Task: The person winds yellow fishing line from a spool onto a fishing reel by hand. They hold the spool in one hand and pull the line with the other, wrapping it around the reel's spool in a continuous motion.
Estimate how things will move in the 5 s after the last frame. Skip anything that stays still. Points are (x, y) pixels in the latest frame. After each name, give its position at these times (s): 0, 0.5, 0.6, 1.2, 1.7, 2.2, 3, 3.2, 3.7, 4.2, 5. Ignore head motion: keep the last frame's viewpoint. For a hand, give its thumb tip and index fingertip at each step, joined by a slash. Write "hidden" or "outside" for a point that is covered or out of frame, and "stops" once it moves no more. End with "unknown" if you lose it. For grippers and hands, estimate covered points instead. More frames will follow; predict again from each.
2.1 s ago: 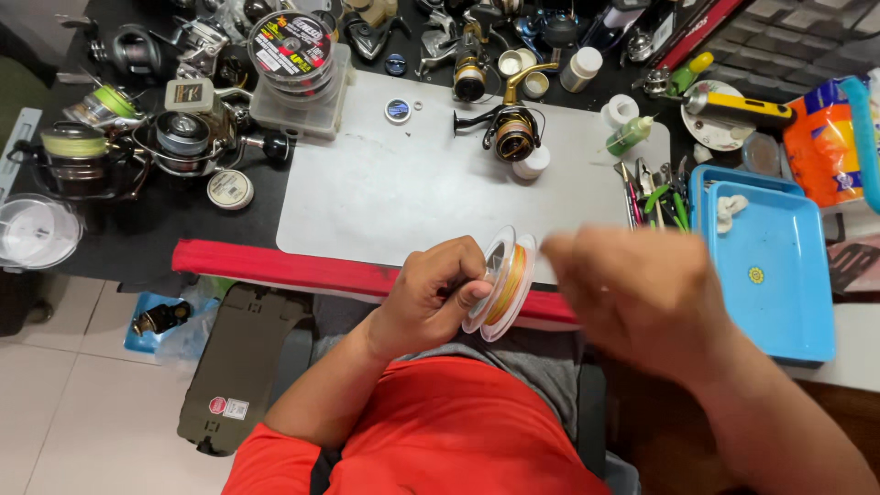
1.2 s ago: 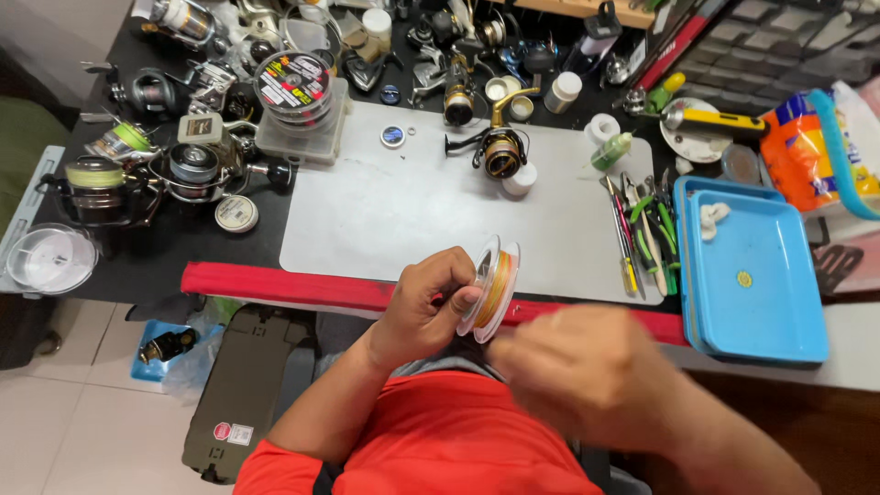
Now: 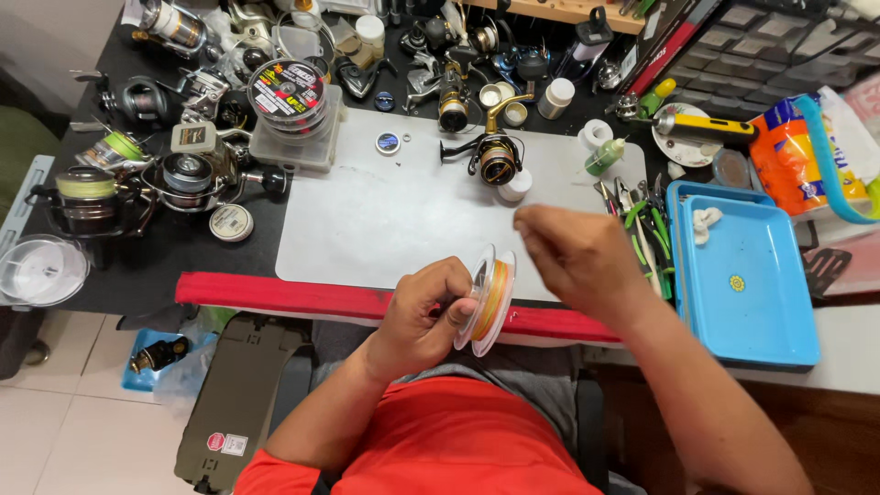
clear plastic spool of fishing line: (488, 301) (493, 304) (483, 292) (478, 287) (475, 290) (475, 288) (488, 298) (475, 291) (475, 291) (478, 293) (491, 265)
left hand: (475, 302)/(466, 313) (482, 305)/(472, 315) (468, 292)/(460, 304) (461, 289)/(453, 301) (458, 292)/(452, 302) (459, 289)/(454, 303) (469, 302)/(462, 309) (457, 293)/(451, 303) (457, 295)/(451, 305) (463, 295)/(457, 306) (474, 268)/(467, 278)
right hand: (518, 235)/(518, 236) (526, 233)/(516, 238) (473, 313)/(492, 302) (466, 352)/(472, 358) (471, 343)/(482, 351) (465, 332)/(478, 330) (535, 259)/(525, 262) (463, 334)/(474, 318) (470, 334)/(479, 313) (494, 285)/(503, 285) (513, 353)/(509, 345)

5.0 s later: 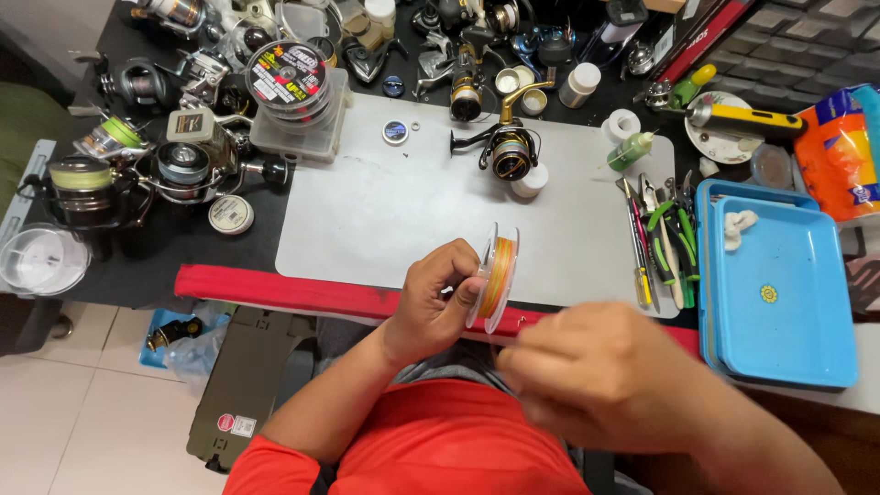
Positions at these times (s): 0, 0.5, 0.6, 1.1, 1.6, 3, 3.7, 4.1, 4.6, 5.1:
clear plastic spool of fishing line: (496, 278) (523, 159) (523, 178) (512, 180) (498, 174) (508, 197) (502, 249) (489, 201) (485, 243) (488, 267)
left hand: (477, 283)/(470, 289) (505, 160)/(498, 179) (508, 182)/(497, 198) (501, 185)/(489, 198) (487, 179)/(478, 194) (497, 202)/(486, 212) (494, 246)/(479, 251) (478, 204)/(468, 215) (471, 248)/(463, 257) (479, 273)/(466, 279)
right hand: (513, 383)/(511, 373) (514, 287)/(515, 282) (536, 279)/(544, 284) (528, 244)/(528, 261) (506, 251)/(534, 258) (528, 254)/(516, 271) (553, 202)/(540, 219) (499, 268)/(493, 283) (485, 331)/(490, 340) (480, 365)/(497, 371)

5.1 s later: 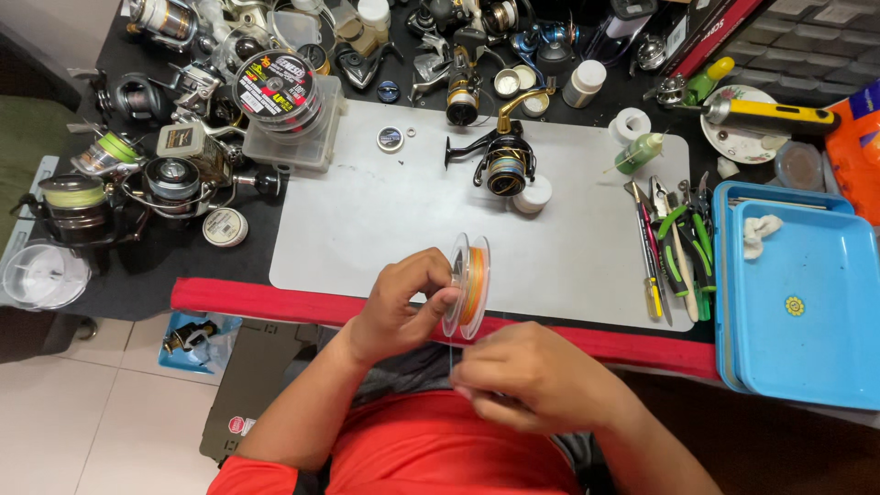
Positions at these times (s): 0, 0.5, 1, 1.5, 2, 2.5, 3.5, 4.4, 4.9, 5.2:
clear plastic spool of fishing line: (469, 286) (468, 287) (471, 282) (449, 272) (455, 290) (452, 298) (455, 326) (467, 346) (471, 341) (459, 326)
left hand: (457, 293)/(447, 298) (456, 293)/(446, 301) (457, 287)/(451, 296) (434, 275)/(431, 289) (442, 291)/(439, 303) (438, 298)/(435, 308) (440, 330)/(434, 336) (459, 349)/(445, 350) (454, 342)/(447, 348) (445, 332)/(437, 335)
right hand: (457, 392)/(475, 398) (455, 401)/(471, 401) (459, 386)/(465, 391) (448, 383)/(454, 385) (449, 376)/(450, 372) (453, 347)/(454, 346) (450, 358)/(457, 353) (512, 267)/(499, 266) (523, 275)/(517, 274) (458, 398)/(461, 395)

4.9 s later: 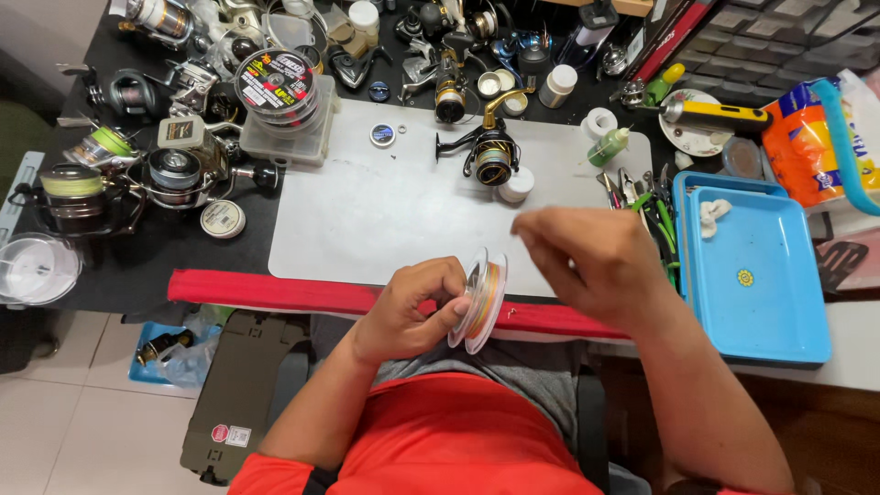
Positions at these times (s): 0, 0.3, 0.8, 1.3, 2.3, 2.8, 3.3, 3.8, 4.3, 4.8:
clear plastic spool of fishing line: (480, 301) (469, 288) (472, 295) (473, 296) (497, 315) (500, 337) (491, 340) (489, 356) (506, 375) (493, 327)
left hand: (466, 301)/(458, 309) (457, 292)/(447, 299) (462, 296)/(449, 308) (463, 296)/(453, 309) (480, 320)/(469, 327) (482, 345)/(471, 349) (481, 343)/(470, 350) (474, 358)/(462, 368) (492, 377)/(477, 383) (481, 328)/(473, 337)
right hand: (527, 235)/(521, 236) (462, 367)/(465, 364) (463, 332)/(469, 330) (475, 324)/(482, 321) (509, 281)/(496, 268) (521, 282)/(505, 281) (515, 288)/(511, 286) (526, 289)/(519, 288) (552, 348)/(545, 339) (540, 318)/(544, 328)

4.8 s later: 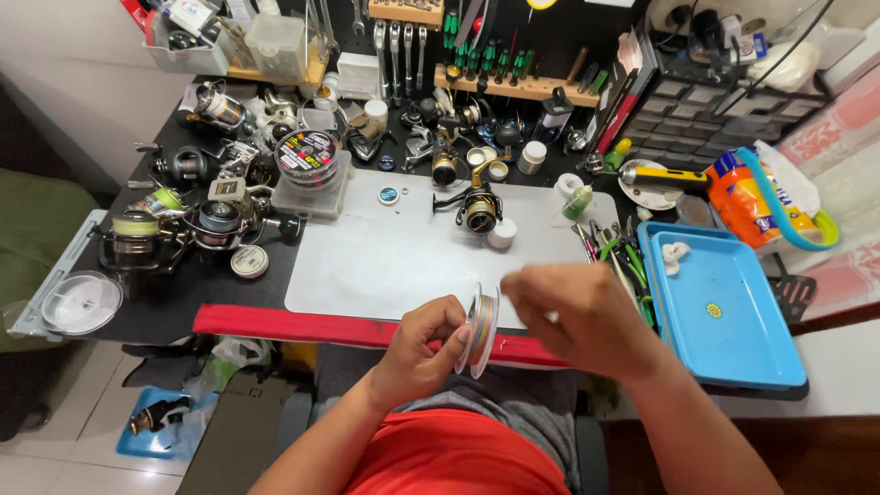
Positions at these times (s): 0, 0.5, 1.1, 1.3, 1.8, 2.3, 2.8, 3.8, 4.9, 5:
clear plastic spool of fishing line: (480, 330) (473, 328) (475, 335) (459, 317) (466, 325) (464, 328) (464, 331) (465, 338) (452, 333) (447, 320)
left hand: (469, 329)/(463, 341) (462, 327)/(457, 339) (467, 336)/(459, 349) (449, 316)/(443, 332) (453, 325)/(447, 339) (453, 327)/(447, 339) (456, 331)/(448, 345) (451, 338)/(441, 349) (440, 332)/(433, 346) (436, 320)/(431, 334)
right hand: (513, 302)/(517, 312) (495, 318)/(496, 318) (502, 266)/(493, 272) (463, 360)/(463, 354) (465, 342)/(460, 337) (468, 325)/(469, 330) (473, 323)/(476, 315) (486, 287)/(480, 282) (441, 359)/(450, 351) (432, 420)/(433, 413)

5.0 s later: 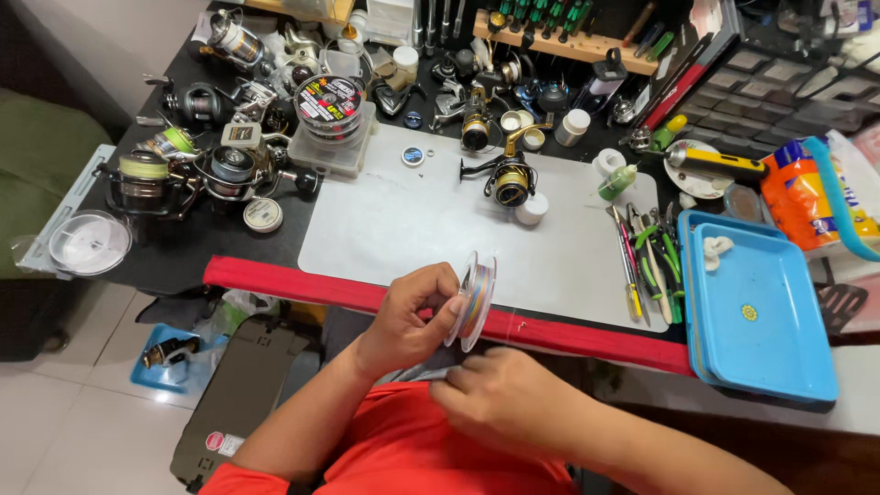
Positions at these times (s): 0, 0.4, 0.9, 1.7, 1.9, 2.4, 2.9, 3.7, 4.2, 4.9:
clear plastic spool of fishing line: (473, 301) (475, 316) (482, 321) (493, 325) (483, 315) (482, 320) (488, 319) (491, 310) (489, 304) (496, 359)
left hand: (462, 300)/(453, 314) (463, 315)/(453, 326) (468, 319)/(457, 329) (483, 321)/(471, 329) (471, 314)/(460, 325) (469, 318)/(459, 328) (475, 322)/(462, 332) (480, 311)/(469, 322) (479, 302)/(467, 312) (489, 360)/(471, 366)
right hand: (448, 404)/(448, 395) (467, 339)/(476, 330) (480, 330)/(483, 330) (536, 306)/(518, 297) (483, 333)/(492, 325) (492, 315)/(497, 311) (503, 293)/(499, 287) (499, 357)/(484, 343) (510, 374)/(499, 370) (530, 281)/(523, 283)

